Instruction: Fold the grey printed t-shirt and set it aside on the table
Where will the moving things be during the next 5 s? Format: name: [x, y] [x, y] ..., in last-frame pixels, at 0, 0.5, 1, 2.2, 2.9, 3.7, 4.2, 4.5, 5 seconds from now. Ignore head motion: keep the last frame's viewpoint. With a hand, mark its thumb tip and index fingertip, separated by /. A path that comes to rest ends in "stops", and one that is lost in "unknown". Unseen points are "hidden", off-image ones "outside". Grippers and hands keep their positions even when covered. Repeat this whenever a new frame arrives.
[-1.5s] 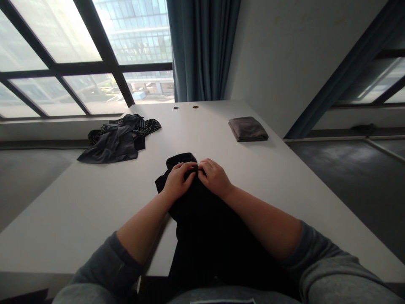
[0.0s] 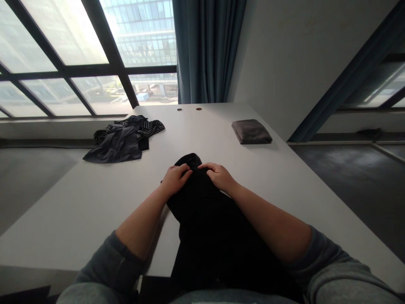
left hand: [191, 171]/[190, 174] [187, 170]/[189, 167] [192, 174]/[193, 172] [194, 171]/[194, 170] [193, 173]/[193, 171] [195, 173]/[198, 172] [196, 174]/[199, 169] [197, 175]/[199, 169] [189, 170]/[188, 160]
right hand: [207, 172]/[198, 170] [203, 170]/[203, 165] [200, 168]/[202, 169] [199, 173]/[197, 170] [200, 173]/[197, 175] [201, 171]/[198, 173] [202, 172]/[198, 175] [202, 173]/[197, 176] [204, 170]/[198, 166]

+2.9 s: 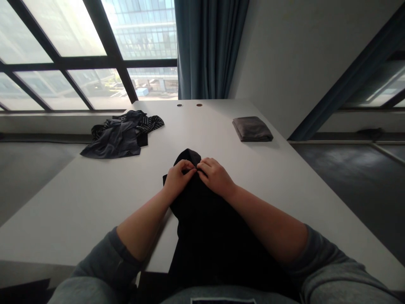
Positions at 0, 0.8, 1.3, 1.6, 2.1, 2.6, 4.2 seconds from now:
left hand: [193, 170]/[193, 168] [194, 170]/[197, 169] [195, 171]/[199, 166] [196, 172]/[199, 166] [188, 167]/[188, 157] [202, 187]/[204, 186] [176, 158]/[173, 147]
right hand: [200, 170]/[196, 172] [200, 168]/[197, 170] [202, 169]/[198, 172] [201, 170]/[197, 173] [204, 167]/[197, 163] [208, 171]/[196, 172] [217, 163]/[212, 153]

